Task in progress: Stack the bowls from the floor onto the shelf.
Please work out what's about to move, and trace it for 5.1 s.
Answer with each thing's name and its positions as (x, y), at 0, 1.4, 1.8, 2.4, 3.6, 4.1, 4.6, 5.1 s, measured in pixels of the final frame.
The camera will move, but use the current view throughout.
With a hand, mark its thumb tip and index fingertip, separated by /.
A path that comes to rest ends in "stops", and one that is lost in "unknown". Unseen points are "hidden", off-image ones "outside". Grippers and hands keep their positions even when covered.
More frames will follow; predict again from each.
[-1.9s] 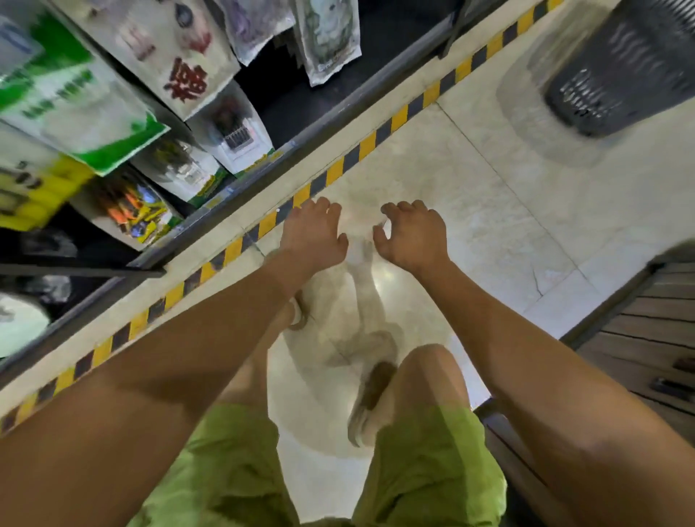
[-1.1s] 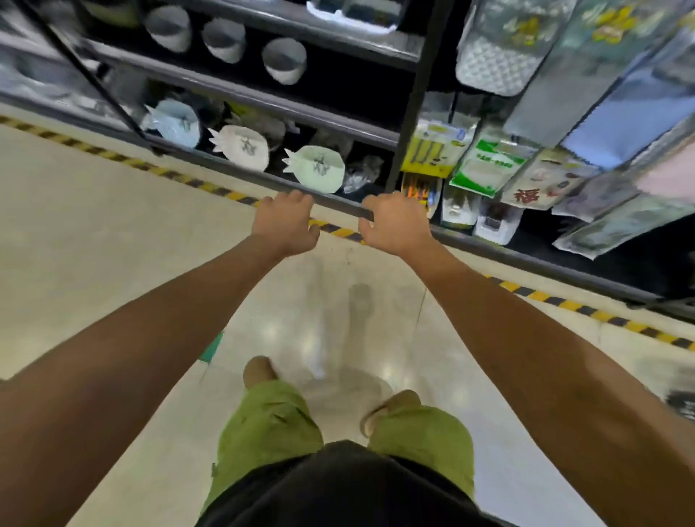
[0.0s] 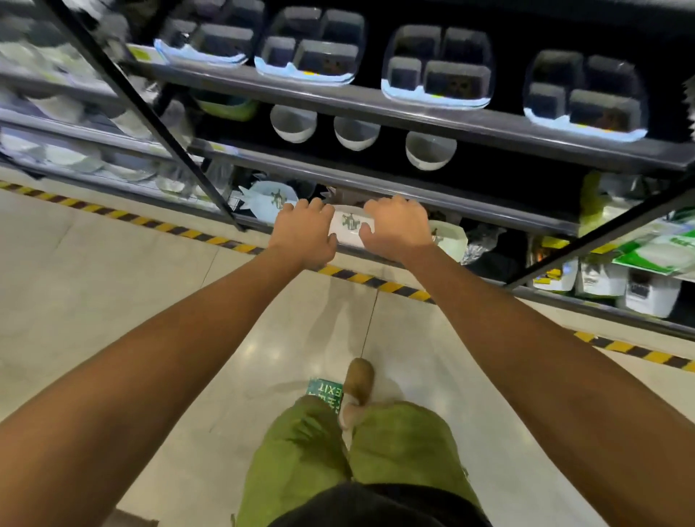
white ceramic bowl with yellow sticker: (430, 150) (430, 150) (430, 150) (426, 150) (378, 129) (357, 118) stops
left hand: (334, 233)/(325, 212) (390, 173)/(387, 155) (405, 164)/(394, 155) (402, 156)/(397, 137) (365, 147)/(351, 136) (344, 139)/(335, 119) stops
right hand: (363, 220)/(369, 207) (412, 183)/(423, 185) (436, 160)/(443, 172) (438, 156)/(441, 152) (399, 126)/(399, 121) (381, 116)/(380, 114) stops

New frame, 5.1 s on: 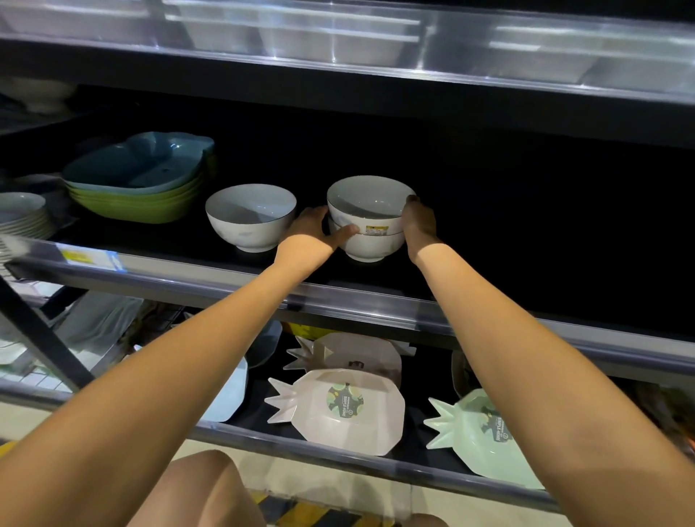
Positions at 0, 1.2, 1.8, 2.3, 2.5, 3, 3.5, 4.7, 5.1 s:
white ceramic bowl with yellow sticker: (370, 205) (371, 211) (371, 211) (371, 211) (371, 211) (371, 211) (371, 211) (371, 211) (369, 226)
white ceramic bowl: (251, 216) (251, 216) (251, 216) (249, 213) (245, 212) (260, 175) (368, 164) (374, 190) (373, 190)
left hand: (353, 227)/(335, 210) (278, 272)/(251, 242) (210, 233)/(179, 229) (227, 232)/(210, 205) (222, 227)/(204, 200) (235, 196)/(197, 208) (343, 192)/(321, 154) (356, 210)/(336, 181) (347, 195)/(335, 184)
right hand: (411, 198)/(408, 201) (335, 253)/(352, 245) (260, 201)/(301, 206) (276, 216)/(286, 218) (276, 205)/(284, 212) (305, 157)/(312, 178) (407, 153)/(417, 167) (411, 181)/(410, 191) (413, 183)/(418, 193)

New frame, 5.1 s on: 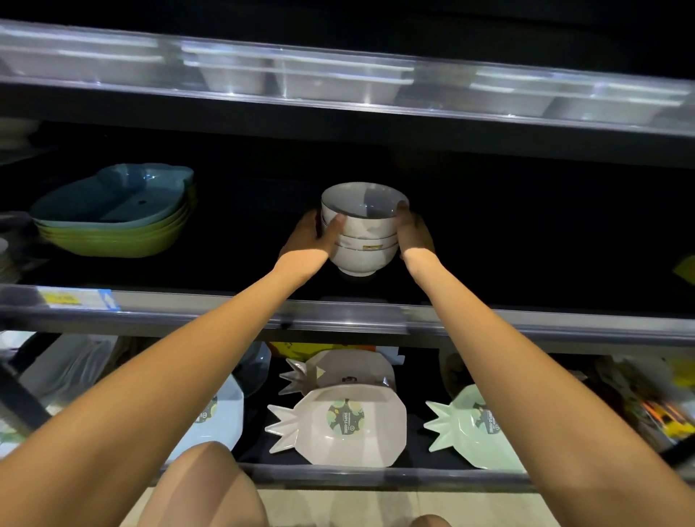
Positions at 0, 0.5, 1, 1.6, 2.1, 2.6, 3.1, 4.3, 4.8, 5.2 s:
white ceramic bowl with yellow sticker: (364, 243) (364, 242) (364, 241) (365, 239) (377, 267) (351, 377) (117, 516) hidden hidden hidden
white ceramic bowl: (363, 261) (362, 260) (363, 260) (363, 257) (369, 286) (337, 388) (143, 511) hidden hidden hidden
white ceramic bowl: (364, 210) (364, 209) (364, 209) (365, 199) (373, 211) (334, 310) (85, 438) hidden hidden hidden
left hand: (343, 216)/(327, 206) (333, 204)/(326, 206) (331, 203)/(326, 201) (328, 193)/(319, 190) (325, 209)/(307, 200) (276, 338)/(256, 314) outside unknown
right hand: (401, 202)/(403, 210) (397, 204)/(398, 207) (398, 200)/(396, 204) (406, 195)/(396, 205) (430, 206)/(410, 204) (391, 302)/(366, 288) (156, 424)/(183, 385) unknown

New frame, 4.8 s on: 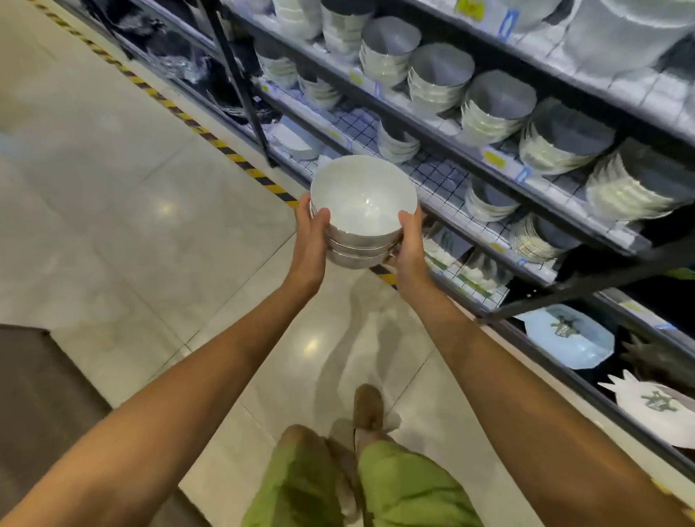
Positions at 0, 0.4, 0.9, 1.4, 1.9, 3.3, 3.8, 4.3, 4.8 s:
white ceramic bowl with yellow sticker: (361, 250) (299, 178) (311, 164) (328, 149) (335, 137) (356, 126) (357, 124) (358, 123) (351, 124)
white ceramic bowl: (358, 261) (298, 188) (312, 172) (330, 156) (338, 144) (357, 135) (358, 133) (359, 132) (352, 132)
white ceramic bowl: (364, 201) (301, 133) (313, 133) (327, 124) (334, 115) (357, 106) (359, 103) (359, 102) (351, 103)
left hand: (325, 203)/(316, 185) (279, 129)/(281, 123) (294, 131)/(299, 121) (308, 119)/(313, 107) (316, 109)/(321, 99) (338, 99)/(346, 106) (340, 100)/(346, 110) (337, 92)/(346, 112) (338, 107)/(338, 112)
right hand: (397, 212)/(401, 192) (323, 149)/(336, 141) (323, 142)/(345, 142) (341, 135)/(353, 125) (344, 122)/(356, 113) (368, 115)/(375, 119) (371, 119)/(372, 124) (376, 103)/(393, 118) (362, 112)/(369, 120)

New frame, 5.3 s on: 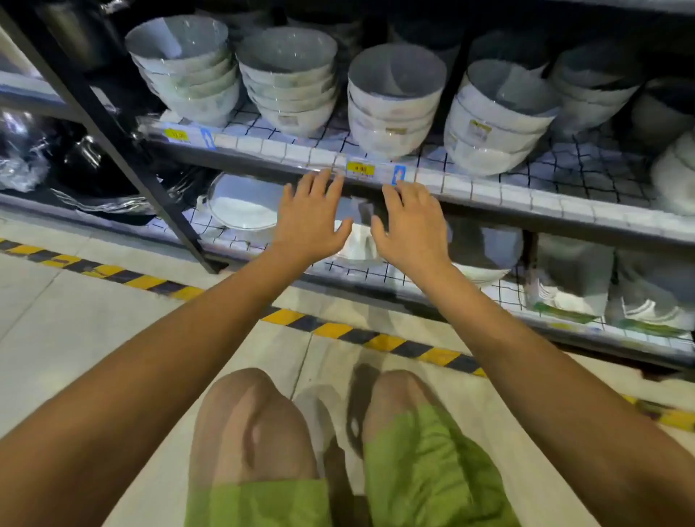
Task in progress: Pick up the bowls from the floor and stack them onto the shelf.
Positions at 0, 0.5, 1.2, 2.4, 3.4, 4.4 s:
left hand: (349, 217)/(335, 174) (348, 279)/(324, 235) unknown
right hand: (376, 220)/(390, 196) (390, 274)/(405, 265) unknown

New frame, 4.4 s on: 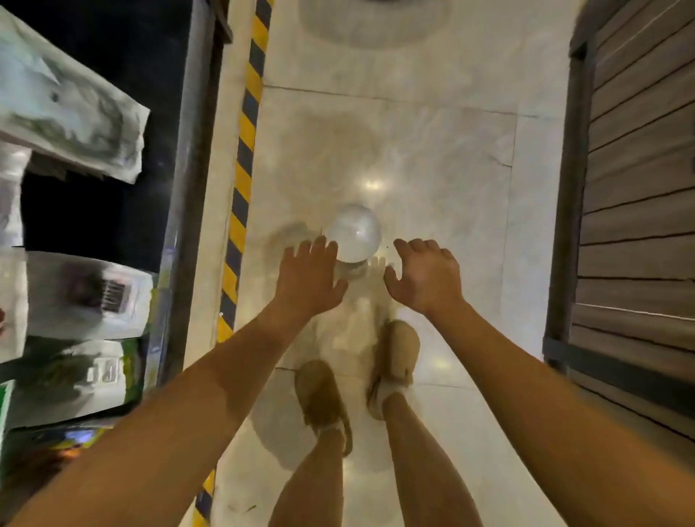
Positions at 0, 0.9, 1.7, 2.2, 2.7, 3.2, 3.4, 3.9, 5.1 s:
stack of white bowls: (352, 233) (353, 233) (334, 272) hidden hidden hidden hidden hidden hidden
left hand: (341, 281)/(325, 255) (336, 234)/(328, 223) (287, 276)/(272, 247) unknown
right hand: (388, 267)/(401, 248) (359, 242)/(368, 228) (352, 293)/(369, 255) unknown

